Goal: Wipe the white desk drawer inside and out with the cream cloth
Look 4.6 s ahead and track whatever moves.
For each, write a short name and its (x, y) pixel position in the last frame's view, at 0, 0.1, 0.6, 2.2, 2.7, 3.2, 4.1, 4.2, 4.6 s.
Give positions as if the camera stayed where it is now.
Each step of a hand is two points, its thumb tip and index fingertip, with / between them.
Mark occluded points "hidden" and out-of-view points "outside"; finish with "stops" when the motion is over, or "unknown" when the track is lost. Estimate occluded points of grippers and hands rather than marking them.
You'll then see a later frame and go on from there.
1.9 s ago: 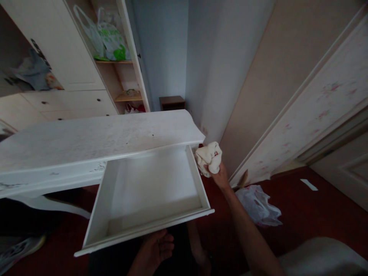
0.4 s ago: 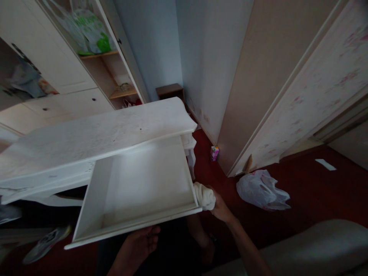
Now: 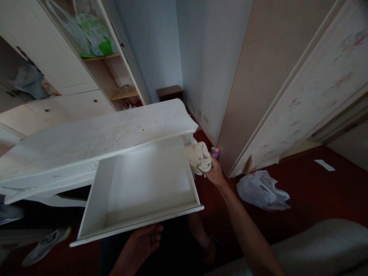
cream cloth: (199, 158) (191, 144) (196, 161) (190, 167) (178, 160) (168, 154) (128, 174) (133, 170) (113, 174)
white desk drawer: (142, 186) (142, 186) (144, 186) (148, 156) (149, 155) (127, 158) stops
left hand: (157, 227)/(156, 225) (158, 227)/(156, 225) (159, 226)/(158, 226) (151, 154)/(154, 157) (151, 150)/(153, 154) (88, 151)/(96, 148) (94, 146)/(99, 144) stops
right hand: (196, 166)/(199, 154) (189, 151)/(189, 142) (193, 168)/(192, 161) (192, 167)/(199, 157) unknown

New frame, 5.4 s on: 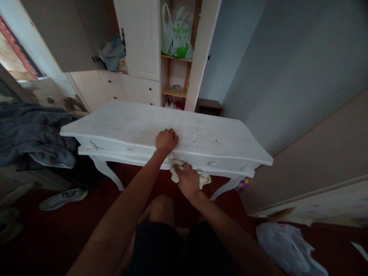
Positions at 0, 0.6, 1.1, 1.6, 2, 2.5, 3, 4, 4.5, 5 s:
cream cloth: (183, 170) (233, 177) (227, 176) (221, 176) (222, 177) (222, 168) (223, 137) (232, 137) stops
left hand: (174, 135)/(174, 136) (175, 135)/(174, 135) (175, 135)/(174, 135) (178, 137)/(177, 134) (178, 137)/(177, 134) (178, 136)/(177, 135) (178, 136)/(177, 135) (178, 136)/(177, 134) (172, 129)/(172, 127) (166, 130)/(168, 125)
right hand: (182, 174)/(175, 165) (229, 180)/(222, 171) unknown

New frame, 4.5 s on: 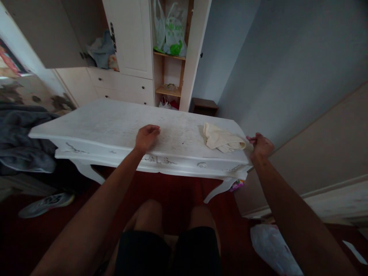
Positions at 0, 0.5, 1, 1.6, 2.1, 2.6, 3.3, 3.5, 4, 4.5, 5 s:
left hand: (159, 130)/(160, 129) (152, 132)/(155, 127) (156, 134)/(157, 131) (154, 134)/(158, 132) (154, 132)/(157, 131) (181, 169)/(182, 163) (201, 162)/(207, 166) (203, 162)/(208, 165) (203, 163)/(207, 168) (203, 164)/(206, 167) (202, 166)/(207, 172)

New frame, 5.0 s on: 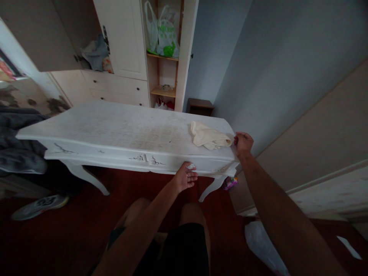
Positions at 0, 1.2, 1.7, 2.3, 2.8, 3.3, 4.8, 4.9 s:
cream cloth: (209, 137) (209, 137) (209, 137) (209, 137) (209, 137) (214, 137) (170, 162) (173, 162)
white desk drawer: (191, 166) (194, 196) (193, 199) stops
left hand: (190, 163)/(195, 170) (198, 234)/(201, 242) (198, 240)/(201, 248) (203, 268)/outside (208, 146)/(208, 141) (208, 144)/(211, 131) (176, 163)/(178, 160) (179, 163)/(181, 161)

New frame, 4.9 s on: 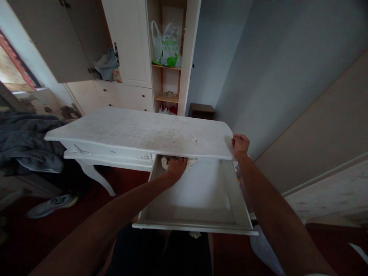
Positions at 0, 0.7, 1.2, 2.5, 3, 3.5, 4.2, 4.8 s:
cream cloth: (177, 162) (205, 166) (220, 201) (178, 168) (180, 164) (179, 167) (178, 171) (164, 204)
left hand: (182, 162)/(184, 160) (219, 168)/(222, 164) (225, 206)/(229, 212) (173, 170)/(181, 169) (173, 165)/(183, 159) unknown

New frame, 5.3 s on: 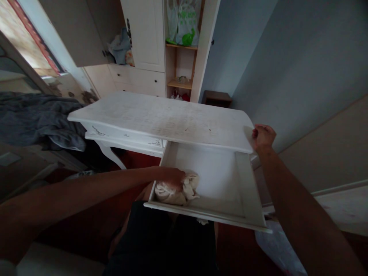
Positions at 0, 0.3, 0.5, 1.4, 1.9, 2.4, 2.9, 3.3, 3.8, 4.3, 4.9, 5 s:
cream cloth: (179, 189) (181, 190) (187, 182) (195, 191) (248, 205) (231, 171) (248, 178) (261, 208) (243, 164) (204, 146) (169, 185) (163, 195)
left hand: (179, 192)/(181, 186) (183, 193)/(186, 186) (182, 188)/(189, 175) (187, 205)/(195, 187) (242, 215)/(246, 200) (228, 167)/(227, 161) (244, 189)/(251, 181) (254, 213)/(249, 221) (243, 169)/(251, 166) (192, 155)/(204, 138) (158, 188)/(175, 184) (151, 199)/(169, 194)

